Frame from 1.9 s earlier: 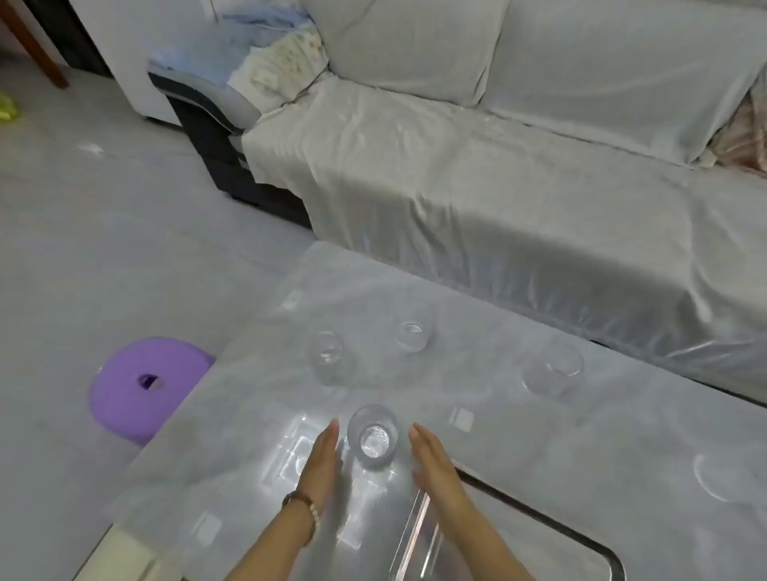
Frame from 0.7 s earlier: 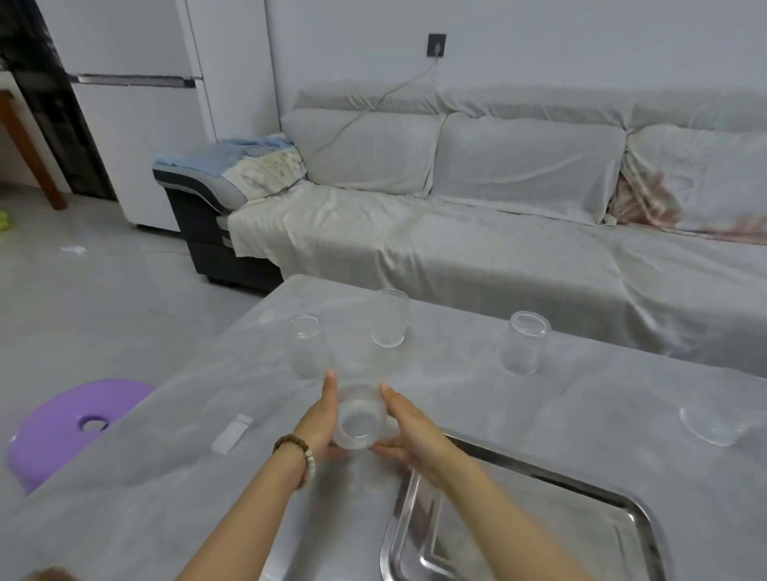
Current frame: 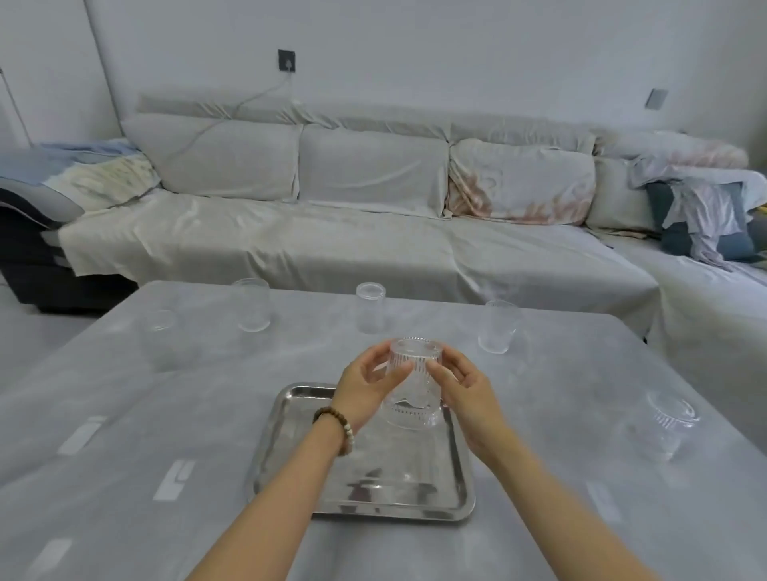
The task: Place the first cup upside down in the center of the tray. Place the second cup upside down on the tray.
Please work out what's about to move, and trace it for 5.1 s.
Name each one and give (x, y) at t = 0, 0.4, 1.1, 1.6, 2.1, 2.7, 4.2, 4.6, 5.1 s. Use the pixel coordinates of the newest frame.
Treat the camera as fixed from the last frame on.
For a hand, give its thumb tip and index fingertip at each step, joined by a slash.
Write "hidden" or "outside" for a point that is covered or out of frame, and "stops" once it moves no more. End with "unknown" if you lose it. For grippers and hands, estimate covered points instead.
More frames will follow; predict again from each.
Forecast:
clear ribbed glass cup: (413, 381) (430, 398) (427, 405) stops
clear ribbed glass cup: (163, 339) (163, 339) (163, 339) (163, 339) (163, 339) (164, 337) (393, 391) (433, 450) (437, 464)
left hand: (412, 366)/(403, 343) (432, 379)/(424, 361) (421, 386)/(418, 370) (398, 368)/(396, 360) (180, 353)/(175, 347) (149, 332)/(132, 315) (387, 376)/(386, 355) (435, 438)/(425, 413) (441, 457)/(425, 426)
right hand: (426, 363)/(425, 345) (442, 384)/(444, 367) (434, 398)/(438, 375) (437, 377)/(447, 350) (273, 341)/(281, 318) (158, 355)/(180, 325) (394, 410)/(411, 361) (434, 467)/(448, 422) (438, 485)/(450, 435)

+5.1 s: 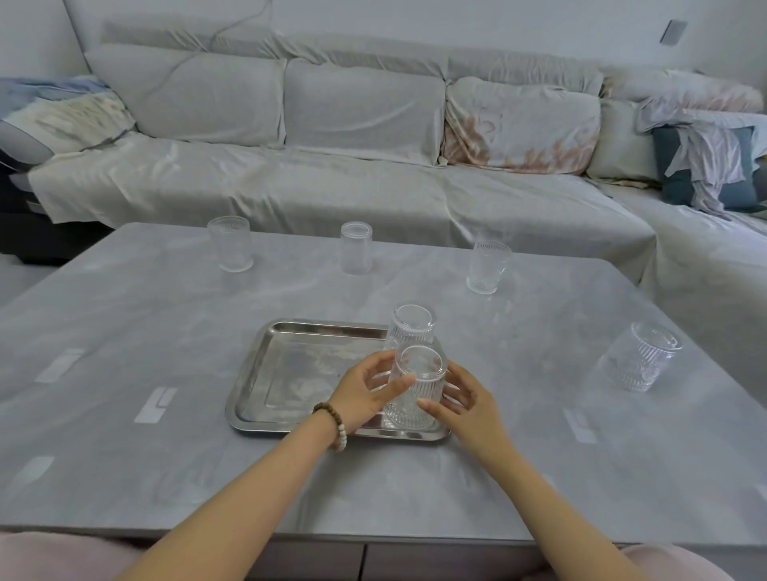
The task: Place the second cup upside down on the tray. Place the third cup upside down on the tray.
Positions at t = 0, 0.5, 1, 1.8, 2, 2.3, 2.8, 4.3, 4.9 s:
clear ribbed glass cup: (231, 244) (231, 244) (231, 244) (231, 244) (231, 244) (232, 243) (257, 229) (361, 337) (363, 336)
left hand: (419, 379)/(407, 355) (407, 382)/(401, 355) (340, 335)/(339, 317) (203, 245)/(183, 230) (224, 236)/(206, 221) (238, 231)/(219, 218) (222, 197)/(242, 215) (334, 307)/(349, 307) (358, 315)/(350, 299)
right hand: (417, 406)/(432, 363) (411, 408)/(429, 364) (410, 340)/(429, 297) (237, 235)/(254, 230) (238, 231)/(250, 229) (248, 225)/(241, 229) (264, 219)/(259, 221) (348, 332)/(355, 294) (391, 331)/(396, 301)

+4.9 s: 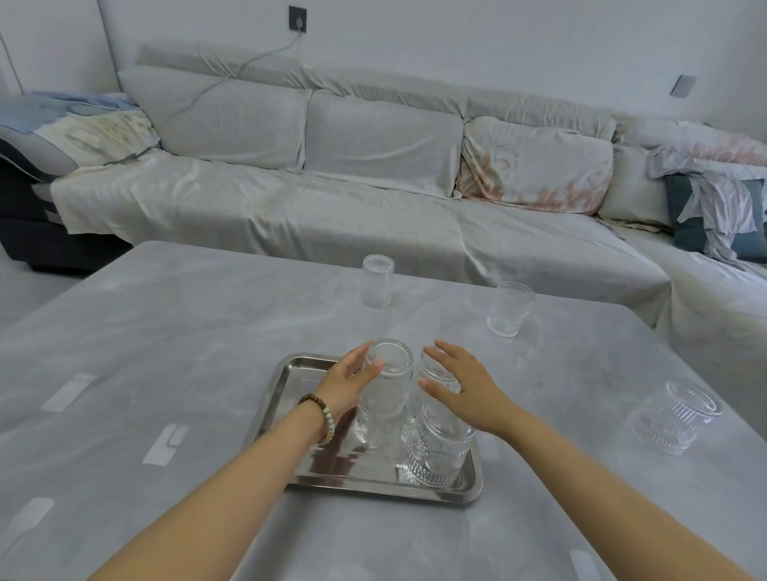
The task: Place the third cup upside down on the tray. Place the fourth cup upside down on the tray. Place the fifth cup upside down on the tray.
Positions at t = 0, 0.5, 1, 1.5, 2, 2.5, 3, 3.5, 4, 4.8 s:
clear ribbed glass cup: (376, 281) (376, 281) (376, 281) (377, 281) (376, 250) (360, 335) (368, 407) (381, 431) stops
left hand: (385, 358)/(374, 339) (375, 344)/(368, 332) (349, 274)/(345, 276) (373, 266)/(370, 265) (374, 233)/(378, 222) (371, 341)/(362, 292) (378, 425)/(367, 366) (397, 446)/(380, 389) (394, 446)/(381, 388) (414, 315)/(406, 293)
right hand: (419, 378)/(423, 344) (426, 347)/(425, 328) (395, 273)/(404, 275) (382, 267)/(377, 267) (390, 234)/(388, 223) (379, 319)/(378, 290) (414, 416)/(413, 385) (416, 430)/(407, 400) (415, 428)/(405, 403) (493, 339)/(496, 319)

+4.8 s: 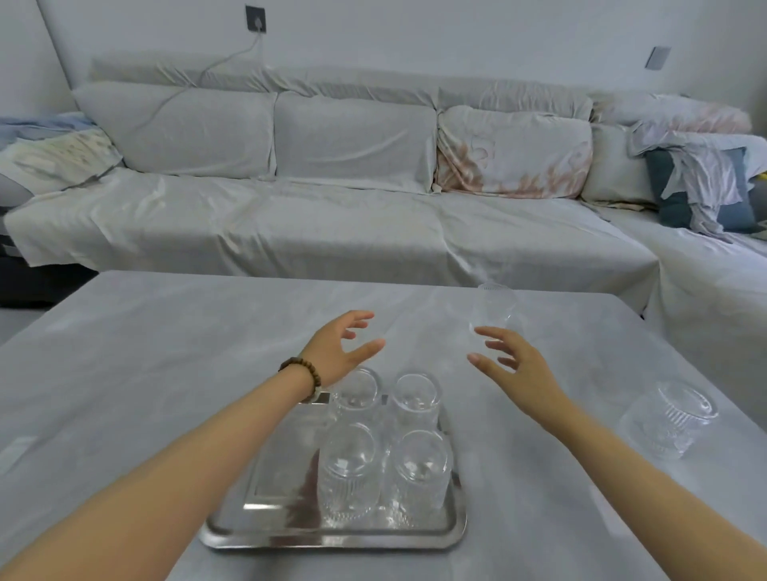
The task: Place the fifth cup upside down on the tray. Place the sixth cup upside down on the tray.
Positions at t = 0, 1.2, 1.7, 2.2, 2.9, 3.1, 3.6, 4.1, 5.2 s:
clear ribbed glass cup: (496, 311) (485, 311) (425, 285) (271, 348) (281, 404) (279, 413) (275, 415) (285, 432) (285, 432)
left hand: (381, 339)/(373, 312) (490, 296)/(470, 282) (394, 262)/(406, 276) (243, 351)/(241, 321) (262, 377)/(288, 388) (275, 378)/(294, 393) (279, 381)/(297, 396) (326, 329)/(327, 316) (669, 404)/(640, 382)
right hand: (468, 357)/(471, 334) (484, 329)/(496, 305) (435, 302)/(436, 287) (288, 351)/(319, 310) (276, 407)/(298, 350) (276, 412)/(296, 356) (276, 412)/(295, 357) (422, 373)/(428, 319) (685, 434)/(690, 398)

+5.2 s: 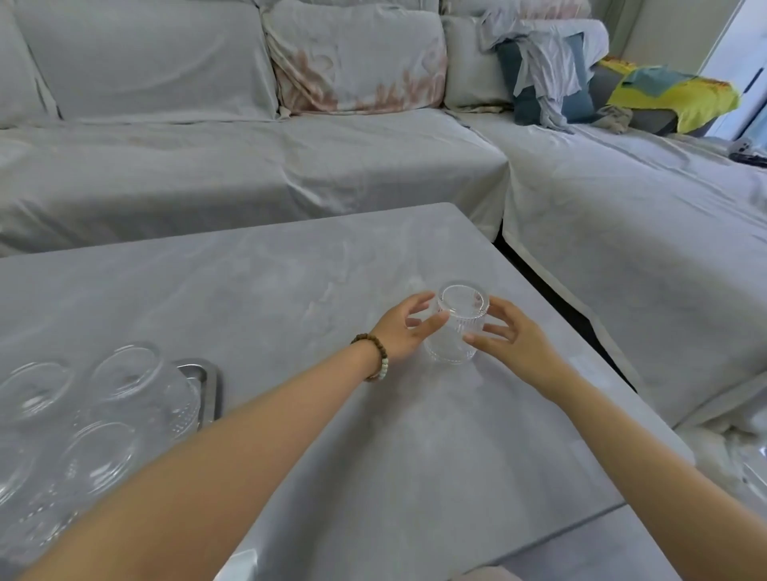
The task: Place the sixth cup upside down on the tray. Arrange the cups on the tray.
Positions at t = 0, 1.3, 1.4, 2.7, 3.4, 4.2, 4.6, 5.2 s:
clear ribbed glass cup: (144, 388) (144, 388) (144, 388) (144, 388) (144, 388) (112, 390) (46, 414) (46, 414)
clear ribbed glass cup: (105, 470) (105, 470) (105, 470) (105, 470) (105, 470) (107, 476) (60, 505) (60, 505)
clear ribbed glass cup: (42, 405) (42, 405) (42, 405) (42, 405) (42, 405) (31, 405) outside outside
clear ribbed glass cup: (14, 491) (14, 491) (14, 491) (14, 491) (14, 491) (11, 500) outside outside
clear ribbed glass cup: (457, 321) outside outside outside outside outside outside outside
left hand: (447, 310)/(434, 292) outside outside outside outside outside outside outside
right hand: (462, 338)/(475, 297) outside outside outside (42, 578)/(138, 378) (67, 555)/(146, 379) (16, 563)/(88, 383) (90, 528)/(6, 451)

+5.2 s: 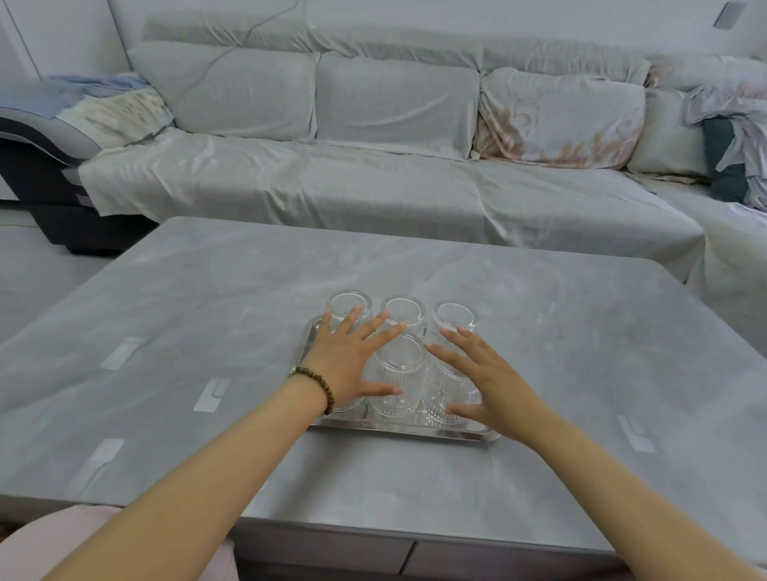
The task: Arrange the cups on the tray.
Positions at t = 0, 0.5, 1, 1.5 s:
left hand: (400, 390)/(403, 318) (379, 311)/(370, 280) (367, 314)/(368, 289) (368, 311)/(368, 287)
right hand: (442, 409)/(428, 341) (439, 344)/(449, 301) (420, 329)/(431, 300) (420, 329)/(432, 301)

